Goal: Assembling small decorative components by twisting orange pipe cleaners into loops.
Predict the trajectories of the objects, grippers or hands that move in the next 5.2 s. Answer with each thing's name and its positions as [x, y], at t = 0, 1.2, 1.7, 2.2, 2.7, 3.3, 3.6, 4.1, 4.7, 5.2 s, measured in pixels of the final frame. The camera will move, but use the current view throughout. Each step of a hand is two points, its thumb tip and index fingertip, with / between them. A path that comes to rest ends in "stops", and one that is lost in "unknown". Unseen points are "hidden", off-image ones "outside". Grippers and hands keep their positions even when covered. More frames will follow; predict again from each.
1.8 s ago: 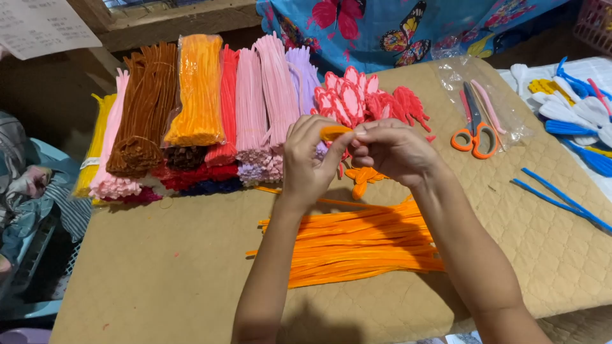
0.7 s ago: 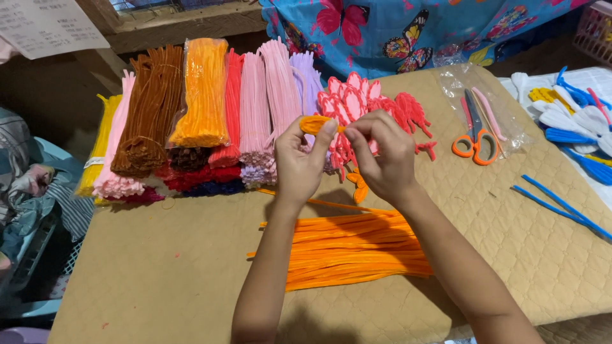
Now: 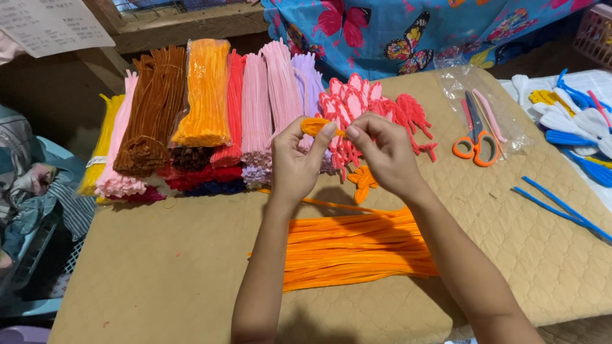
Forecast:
orange pipe cleaner petal: [317, 127] [331, 126] [331, 132] [327, 132] [335, 125] [334, 127] [331, 130] [330, 137] [360, 119] [386, 137]
left hand: [338, 124]/[336, 133] [337, 119]/[334, 123] [339, 122]/[337, 127] [337, 124]/[333, 126] [345, 138]/[336, 125] [343, 139]/[326, 104] [340, 138]/[328, 111] [326, 124]/[327, 118] [311, 124]/[298, 104] [269, 112]/[258, 92]
right hand: [348, 129]/[347, 141] [335, 142]/[331, 138] [336, 148]/[336, 148] [335, 144]/[332, 146] [339, 142]/[339, 144] [339, 143]/[338, 147] [338, 148]/[337, 151] [335, 151]/[335, 155] [365, 135]/[362, 138] [399, 143]/[403, 142]

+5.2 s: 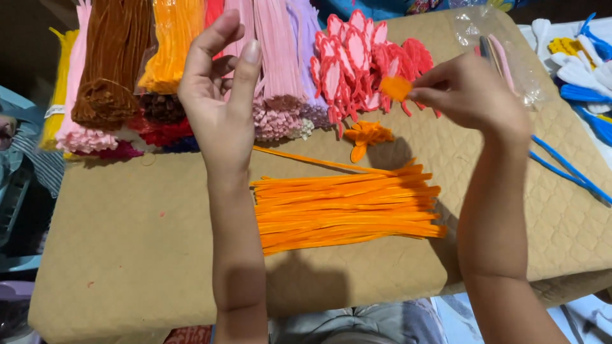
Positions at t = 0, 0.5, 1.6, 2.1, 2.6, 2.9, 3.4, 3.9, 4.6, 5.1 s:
orange pipe cleaner petal: [395, 88] hidden [377, 159] stops
orange pipe cleaner: [327, 163] [316, 162] [307, 70] [234, 67] [339, 38] [368, 113] [356, 92] [312, 70] [277, 64] [298, 56]
left hand: [253, 46]/[237, 17] [264, 55]/[247, 26] [250, 53]/[269, 21] [149, 57]/[153, 33] [230, 51]/[241, 37] [329, 68]/[338, 58] [357, 68]/[359, 64] [292, 57]/[307, 58] [239, 59]/[252, 48] [261, 56]/[275, 44]
right hand: [410, 95]/[414, 94] [328, 164]/[335, 166] [352, 110]/[352, 111] [360, 93]/[357, 90] [455, 23]/[451, 36] [410, 40]/[414, 22] [357, 78]/[379, 61] [322, 107]/[343, 60] [331, 93]/[338, 80] [359, 73]/[358, 64]

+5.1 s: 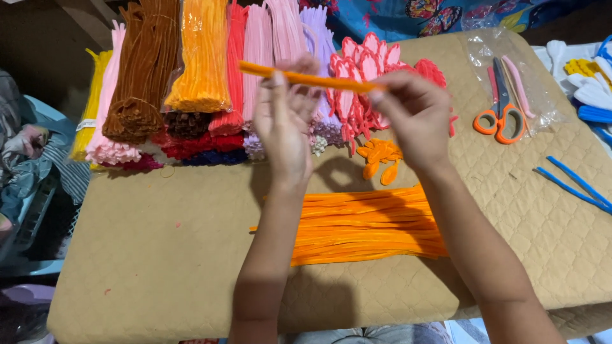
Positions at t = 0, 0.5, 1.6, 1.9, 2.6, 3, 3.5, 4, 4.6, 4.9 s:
orange pipe cleaner: [316, 80] [389, 85] [390, 109] [391, 110] [408, 80] [368, 110] [384, 95] [376, 95] [343, 119] [346, 159]
left hand: [280, 77]/[293, 66] [362, 113]/[360, 84] [375, 113]/[381, 101] [375, 110]/[381, 105] [354, 90]/[357, 85] [346, 94]/[347, 96] [355, 100]/[357, 101] [359, 106]/[362, 103] [327, 130]/[328, 128] [337, 165]/[338, 169]
right hand: [371, 92]/[371, 84] [402, 91]/[383, 74] [378, 109]/[386, 103] [378, 107]/[386, 101] [371, 85]/[370, 88] [361, 99]/[358, 96] [362, 100]/[364, 97] [367, 106]/[373, 105] [342, 130]/[340, 128] [359, 159]/[353, 164]

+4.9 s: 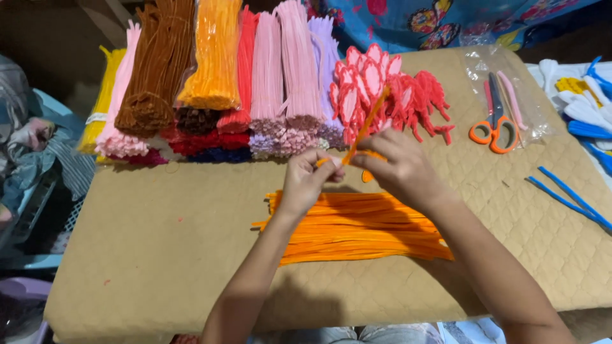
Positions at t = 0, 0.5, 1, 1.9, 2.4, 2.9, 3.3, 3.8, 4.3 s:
orange pipe cleaner: [348, 157] [359, 145] [360, 155] [365, 156] [364, 143] [364, 147] [372, 137] [370, 138] [366, 114]
left hand: [339, 163]/[340, 166] [344, 154]/[346, 157] [358, 161]/[357, 159] [357, 162]/[355, 161] [359, 150]/[360, 152] [355, 133]/[355, 124] [369, 148]/[371, 144] [373, 148]/[377, 138] [372, 117]/[367, 123]
right hand: [361, 155]/[355, 161] [362, 153]/[356, 149] [368, 156]/[372, 162] [365, 156]/[369, 166] [365, 142]/[367, 150] [370, 143]/[377, 141] [380, 126]/[382, 130] [375, 131]/[382, 132] [383, 117]/[382, 116]

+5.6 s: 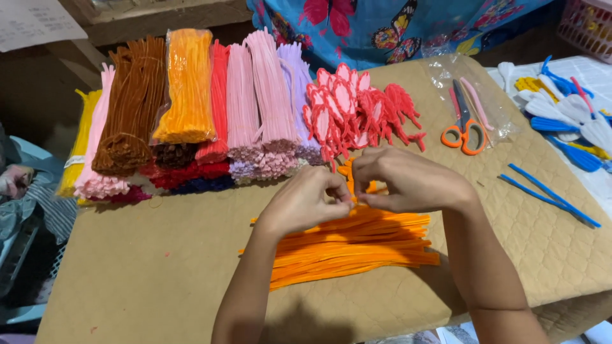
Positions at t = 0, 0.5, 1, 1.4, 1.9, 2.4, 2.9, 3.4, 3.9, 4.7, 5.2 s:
orange pipe cleaner: [351, 188] [343, 153] [348, 152] [346, 154] [342, 148] [341, 156] [351, 147] [317, 138] [303, 143] [335, 162] [342, 172]
left hand: [346, 211]/[346, 210] [346, 157]/[340, 152] [348, 164]/[347, 161] [347, 166]/[346, 162] [342, 161]/[341, 157] [344, 161]/[341, 161] [351, 169]/[349, 168] [325, 141]/[327, 145] [329, 144]/[331, 154] [348, 160]/[343, 164] [350, 181]/[346, 179]
right hand: [359, 199]/[366, 199] [378, 105]/[380, 98] [358, 142]/[355, 135] [358, 154]/[355, 155] [353, 149]/[354, 145] [343, 157]/[333, 152] [354, 135]/[347, 136] [332, 159]/[334, 153] [336, 148]/[337, 136] [349, 149]/[354, 151] [391, 125]/[383, 126]

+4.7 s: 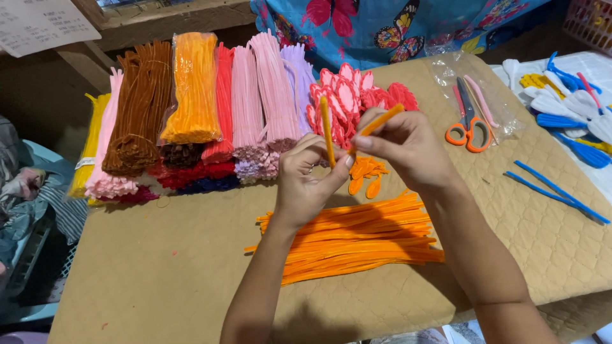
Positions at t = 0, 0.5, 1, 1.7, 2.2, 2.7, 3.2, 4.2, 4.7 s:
orange pipe cleaner: [339, 158] [347, 168] [340, 134] [308, 133] [313, 147] [340, 156] [333, 137] [335, 149] [327, 149]
left hand: [353, 155]/[347, 160] [355, 176]/[351, 175] [338, 149]/[336, 149] [299, 134]/[310, 135] [326, 142]/[323, 151] [348, 154]/[343, 153] [336, 139]/[338, 148] [335, 147]/[336, 149] [337, 146]/[336, 148]
right hand: [353, 145]/[358, 147] [396, 121]/[387, 121] [346, 142]/[348, 133] [327, 150]/[321, 142] [342, 152]/[333, 151] [353, 153]/[351, 155] [341, 132]/[341, 131] [352, 138]/[348, 137] [346, 145]/[342, 145]

